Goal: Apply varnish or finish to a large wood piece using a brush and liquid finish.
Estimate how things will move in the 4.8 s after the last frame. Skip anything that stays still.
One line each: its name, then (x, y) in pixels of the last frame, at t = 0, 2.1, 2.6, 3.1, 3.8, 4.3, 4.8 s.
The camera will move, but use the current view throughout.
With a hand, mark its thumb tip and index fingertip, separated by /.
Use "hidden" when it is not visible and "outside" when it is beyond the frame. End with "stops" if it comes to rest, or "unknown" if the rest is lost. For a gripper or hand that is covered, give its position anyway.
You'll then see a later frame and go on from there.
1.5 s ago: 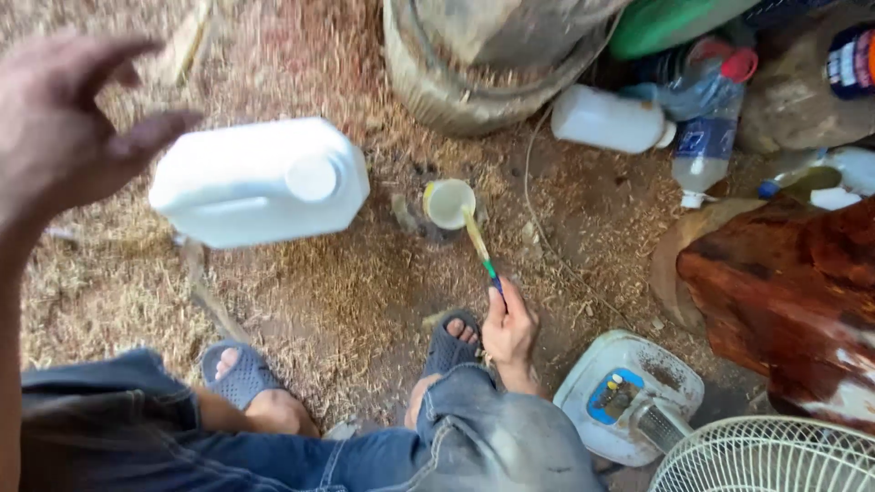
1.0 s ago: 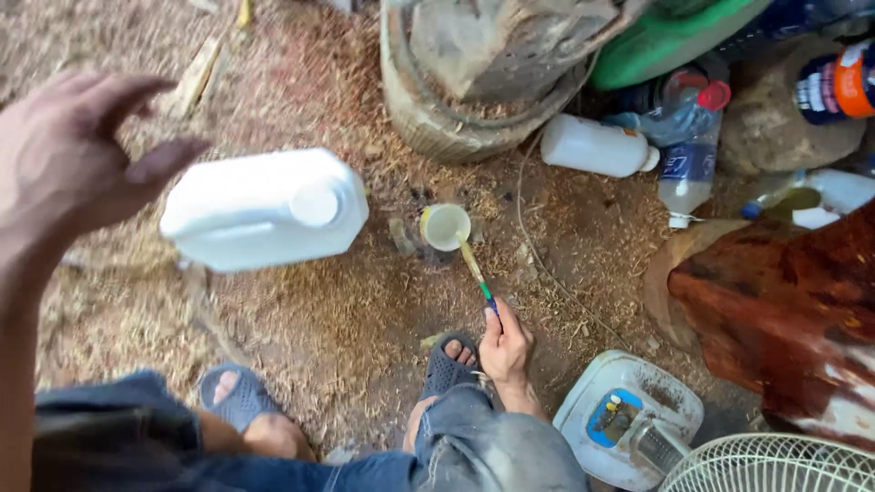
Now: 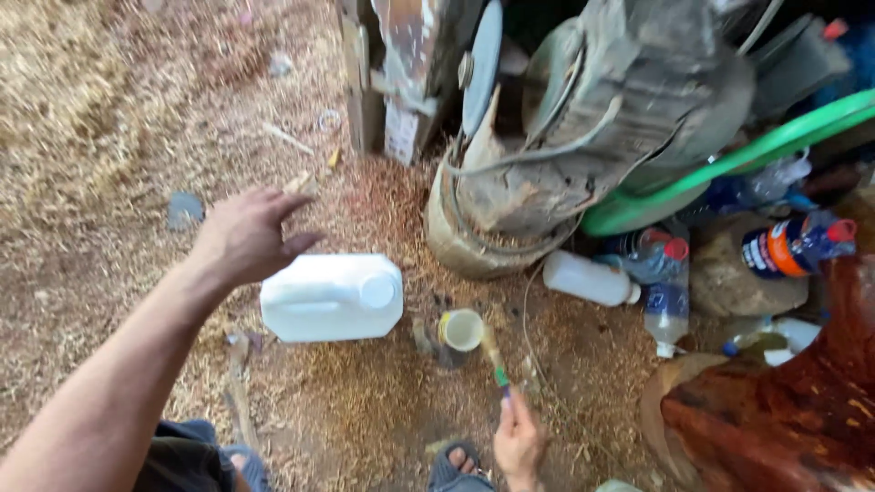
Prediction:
paintbrush with green and blue handle: (498, 366) hidden outside hidden hidden hidden hidden
large white plastic jug: (332, 297) (332, 297) (332, 297) (332, 297) (332, 297) (332, 297) (350, 340)
left hand: (322, 240)/(307, 200) (349, 233)/(351, 214) outside unknown

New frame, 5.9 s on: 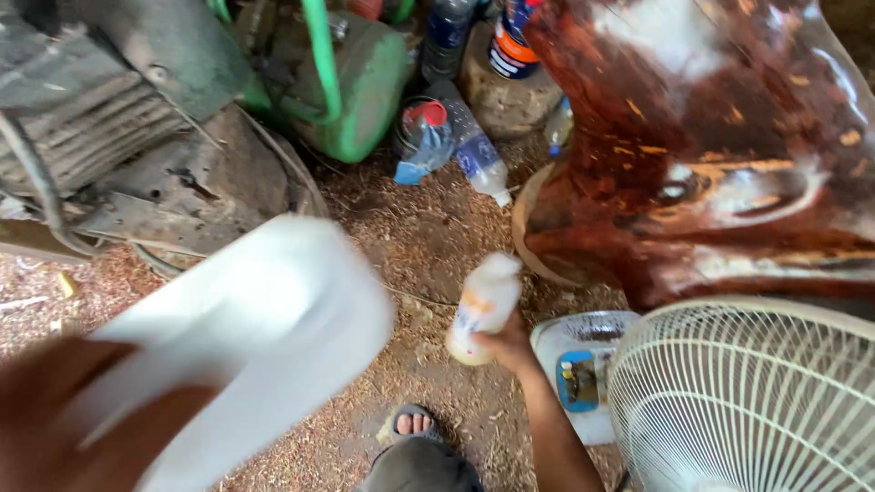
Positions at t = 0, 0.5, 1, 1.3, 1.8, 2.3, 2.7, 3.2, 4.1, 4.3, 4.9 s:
large white plastic jug: hidden (451, 185) (363, 228) stops
white bottle with 308 label: (483, 312) (507, 331) (335, 295) outside outside outside (4, 478) (114, 434) outside outside (269, 377)
white bottle cap: (502, 267) (559, 289) (367, 168) hidden outside outside outside (103, 431) (143, 183) (144, 183) (150, 196)
right hand: (471, 338)/(485, 293) (498, 358)/(516, 306) (404, 316)/(330, 221) outside outside outside outside (95, 445)/(131, 405) (159, 211)/(164, 147) (164, 209)/(168, 146) (257, 453)/(233, 325)

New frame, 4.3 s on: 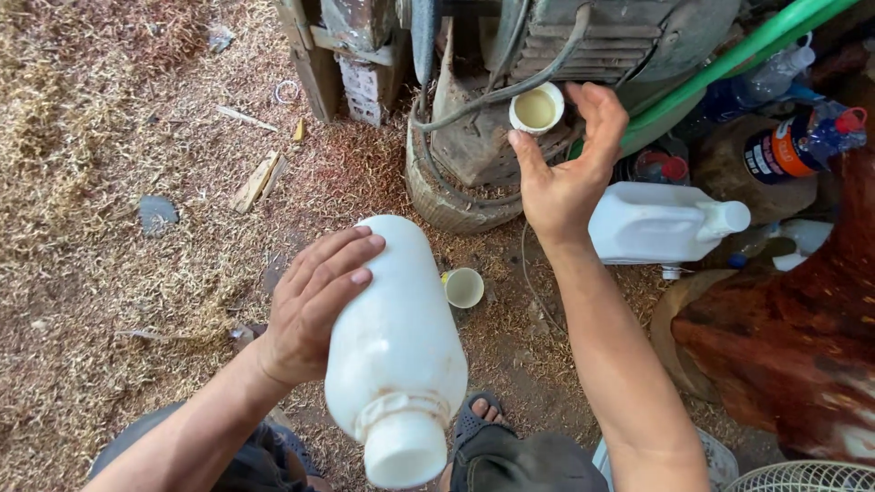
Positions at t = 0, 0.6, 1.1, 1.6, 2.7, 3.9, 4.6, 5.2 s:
white bottle with 308 label: (394, 342) (520, 307) (626, 328) (525, 316) (470, 289) stops
small plastic cup with yellow label: (462, 287) (463, 287) (465, 288) (476, 289) (435, 259) (425, 241) (439, 246) (436, 246)
left hand: (397, 329)/(367, 270) (472, 335)/(480, 245) (468, 320)/(458, 262) (465, 315)/(484, 258) (419, 297)/(466, 248) (431, 284)/(481, 260) (454, 298)/(500, 274) (448, 296)/(495, 271)
right hand: (515, 132)/(586, 93) (495, 358)/(552, 253) (591, 350)/(648, 309) (501, 330)/(550, 296) (441, 313)/(489, 263) (436, 318)/(484, 262) (433, 310)/(482, 262) (431, 311)/(480, 262)

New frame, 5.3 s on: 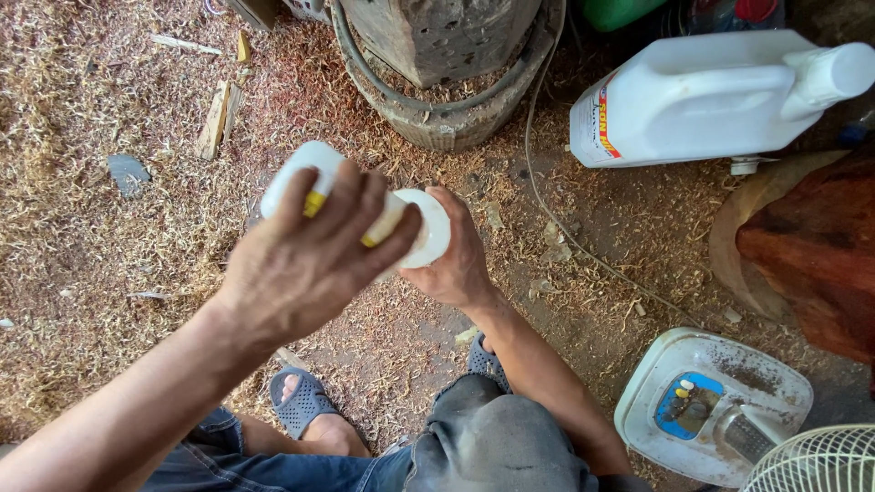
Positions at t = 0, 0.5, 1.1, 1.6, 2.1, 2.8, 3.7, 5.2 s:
large white plastic jug: (700, 100) (700, 100) (700, 100) (700, 100) (700, 100) (700, 100) (700, 100) (752, 74)
white bottle with 308 label: (422, 230) (515, 256) (613, 273) (569, 252) (530, 259) (509, 242) (477, 269) (725, 184)
white bottle cap: outside outside outside outside outside (475, 238) (453, 265) (772, 183)
small plastic cup with yellow label: (325, 191) (354, 255) (483, 178) stops
left hand: (345, 247)/(403, 208) (359, 295)/(357, 217) (495, 209)/(471, 146) (463, 23)/outside outside (486, 252)/(461, 234) (468, 274)/(457, 214) (737, 91)/(737, 44)
right hand: (385, 261)/(432, 196) (480, 285)/(533, 212) (579, 292)/(655, 256) (541, 276)/(608, 228) (506, 282)/(579, 232) (480, 257)/(540, 218) (454, 295)/(498, 236) (693, 177)/(775, 191)

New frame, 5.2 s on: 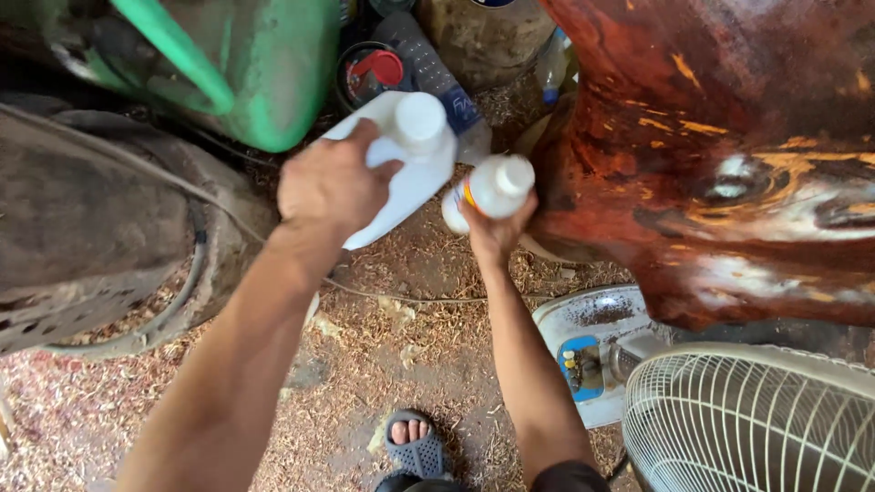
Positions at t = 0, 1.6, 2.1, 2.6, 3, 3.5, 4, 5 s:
large white plastic jug: (390, 164) (137, 284) (137, 284) hidden hidden hidden hidden hidden
left hand: (401, 168)/(380, 133) outside outside unknown

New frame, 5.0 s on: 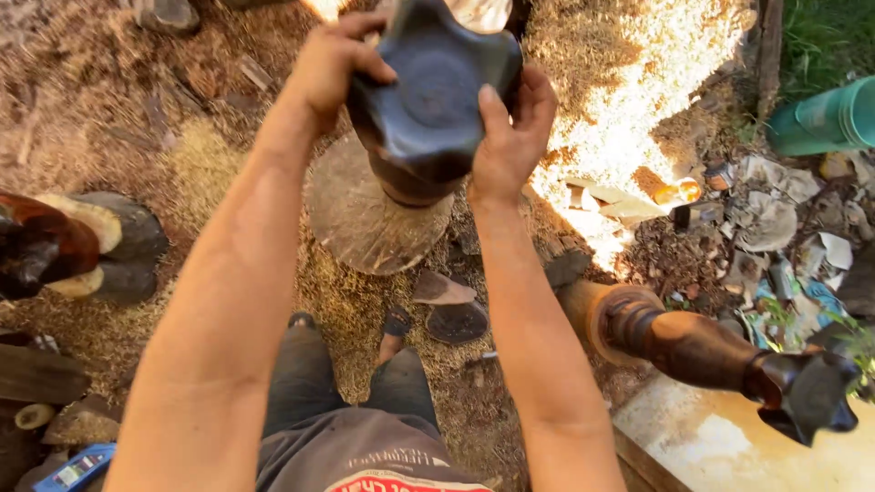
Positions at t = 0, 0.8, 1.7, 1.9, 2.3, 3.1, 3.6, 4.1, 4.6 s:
dark wooden vase with star-shaped top: (427, 116) (443, 169) (443, 169) (443, 169) (443, 169) (443, 169) (443, 169) (443, 169) (447, 88)
dark wooden vase with star-shaped top: (718, 358) (718, 358) (718, 358) (718, 358) (727, 373) (500, 361) (299, 190) (318, 204) (291, 160)
left hand: (389, 84)/(390, 27) (235, 451)/(243, 444) (477, 355)/(470, 334) (653, 391)/(624, 363) (770, 384)/(755, 343) (445, 453)/(421, 402) (204, 196)/(209, 174) (239, 242)/(229, 235) (217, 184)/(206, 200)
right hand: (485, 92)/(527, 65) (448, 347)/(451, 356) (855, 487)/(829, 466) outside/(850, 433) (781, 416)/(765, 402) (568, 361)/(580, 335) (313, 193)/(322, 185) (423, 232)/(448, 218) (472, 113)/(509, 70)

